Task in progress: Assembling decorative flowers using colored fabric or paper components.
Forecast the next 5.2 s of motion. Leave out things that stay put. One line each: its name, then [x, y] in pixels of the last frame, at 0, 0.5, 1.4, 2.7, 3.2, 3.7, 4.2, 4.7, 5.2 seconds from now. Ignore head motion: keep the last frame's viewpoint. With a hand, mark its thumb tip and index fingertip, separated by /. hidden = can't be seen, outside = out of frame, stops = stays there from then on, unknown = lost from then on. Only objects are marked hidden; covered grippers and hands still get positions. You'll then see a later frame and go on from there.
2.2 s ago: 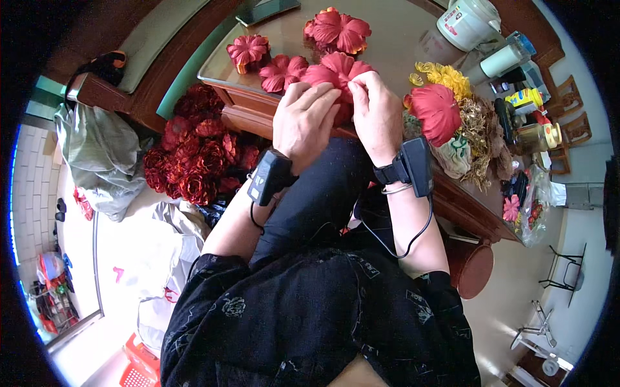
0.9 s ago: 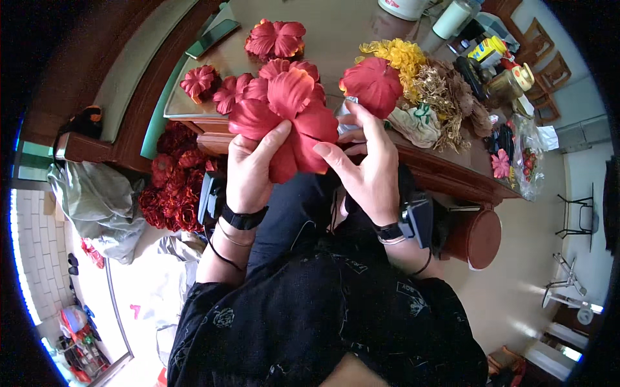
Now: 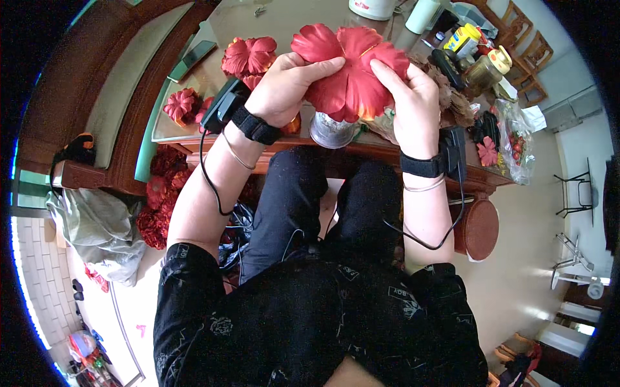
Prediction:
large red fabric petal layer: [353, 68] [354, 67] [349, 81] [347, 94] stops
small brown star-shaped calyx: hidden hidden hidden hidden hidden hidden [439, 93] [351, 67] [351, 65]
left hand: [335, 58]/[343, 55] [336, 58]/[345, 55] [336, 78]/[343, 79] [304, 107]/[307, 104] [292, 120]/[300, 121] [293, 127]/[300, 130] [300, 103]/[303, 101] [334, 62]/[341, 71] [338, 58]/[338, 73]
right hand: [378, 64]/[374, 57] [378, 64]/[374, 55] [366, 77]/[368, 75] [394, 110]/[391, 103] [454, 130]/[459, 127] [444, 123]/[450, 122] [448, 100]/[445, 95] [364, 65]/[360, 64] [363, 63]/[357, 64]

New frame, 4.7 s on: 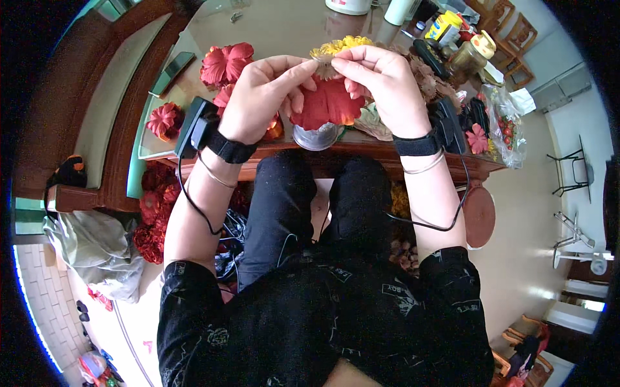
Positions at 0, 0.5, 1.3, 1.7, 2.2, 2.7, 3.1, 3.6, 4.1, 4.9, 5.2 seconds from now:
small brown star-shaped calyx: [325, 67] [325, 65] [324, 81] stops
left hand: [307, 64]/[316, 72] [311, 59]/[313, 74] [318, 76]/[318, 86] [319, 74]/[318, 78] [321, 90]/[319, 74] [314, 88]/[313, 74] [291, 127]/[293, 120] [248, 156]/[250, 153] [234, 163]/[237, 159] stops
right hand: [339, 63]/[335, 63] [338, 62]/[333, 63] [334, 78]/[332, 79] [337, 78]/[337, 74] [334, 83]/[332, 74] [360, 104]/[362, 94] [364, 124]/[362, 120] [304, 152]/[311, 150] [251, 144]/[254, 129] [243, 135]/[249, 130] [241, 129]/[248, 126]

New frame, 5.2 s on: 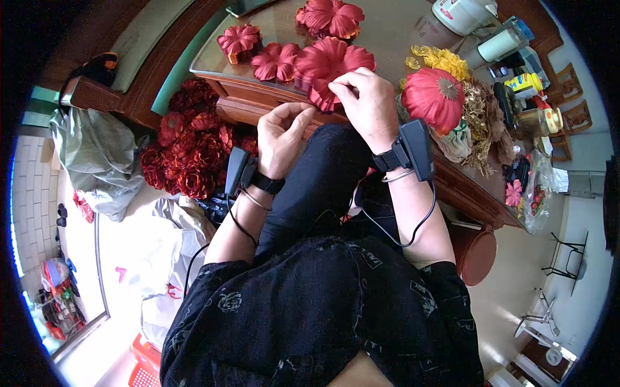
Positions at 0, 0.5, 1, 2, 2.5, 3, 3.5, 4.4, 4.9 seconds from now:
large red fabric petal layer: [333, 69] [333, 69] [333, 69] [332, 66] [330, 70] [345, 60] [338, 58] [357, 118] [447, 89]
left hand: [311, 112]/[311, 109] [317, 95]/[316, 89] [314, 91]/[316, 88] [318, 90]/[319, 89] [309, 92]/[300, 79] [339, 104]/[335, 80] [325, 106]/[323, 91] [354, 127]/[353, 114] [442, 82]/[445, 78]
right hand: [332, 86]/[339, 86] [335, 81]/[340, 82] [329, 95]/[338, 82] [329, 95]/[343, 91] [341, 79]/[354, 76] [374, 46]/[376, 44] [373, 89]/[377, 78] [380, 140]/[388, 115] [474, 101]/[467, 94]

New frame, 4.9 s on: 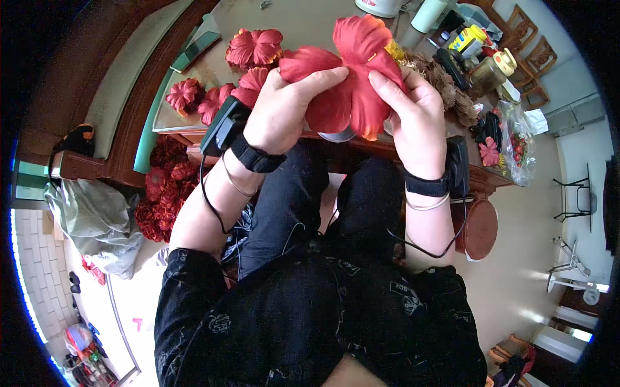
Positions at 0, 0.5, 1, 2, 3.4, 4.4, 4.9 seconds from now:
large red fabric petal layer: [353, 75] [360, 65] [356, 64] [350, 76] [348, 79] [352, 81] [352, 82]
left hand: [336, 72]/[343, 66] [345, 54]/[353, 51] [342, 54]/[346, 51] [341, 79]/[339, 73] [328, 78]/[334, 85] [317, 85]/[330, 92] [311, 90]/[324, 100]
right hand: [377, 75]/[374, 71] [383, 59]/[374, 58] [380, 54]/[373, 56] [365, 70]/[365, 63] [374, 108]/[381, 100] [379, 106]/[391, 85] [392, 97]/[395, 83]

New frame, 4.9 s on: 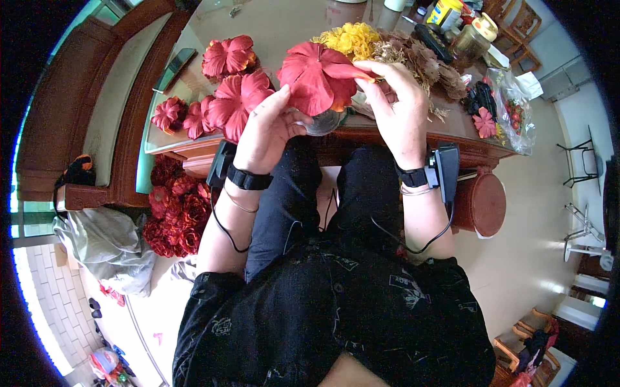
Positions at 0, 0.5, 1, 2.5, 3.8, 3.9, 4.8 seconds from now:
left hand: [281, 89]/[297, 96] [285, 102]/[297, 98] [290, 102]/[301, 105] [296, 76]/[295, 63] [295, 99]/[288, 84] [294, 104]/[287, 90] [226, 113]/[227, 109]
right hand: [362, 80]/[363, 65] [361, 65]/[362, 54] [367, 68]/[363, 55] [342, 61]/[343, 54] [361, 108]/[366, 102] [362, 110]/[366, 107] [262, 48]/[257, 40]

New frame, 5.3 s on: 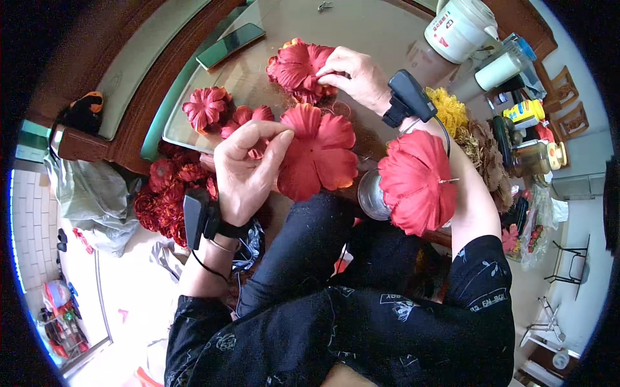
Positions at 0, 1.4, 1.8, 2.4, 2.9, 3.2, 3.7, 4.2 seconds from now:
left hand: [288, 139]/[289, 133] [302, 72]/[308, 76] [296, 66]/[302, 78] [299, 68]/[305, 85] [301, 76]/[307, 82] [302, 78]/[309, 81] [286, 68]/[283, 72] [296, 70]/[300, 75]
right hand: [321, 79]/[320, 74] [319, 76]/[320, 68] [322, 80]/[324, 73] [320, 78]/[319, 72] [315, 79]/[316, 73] [317, 75]/[320, 70] [328, 71]/[332, 68] [316, 79]/[320, 64]

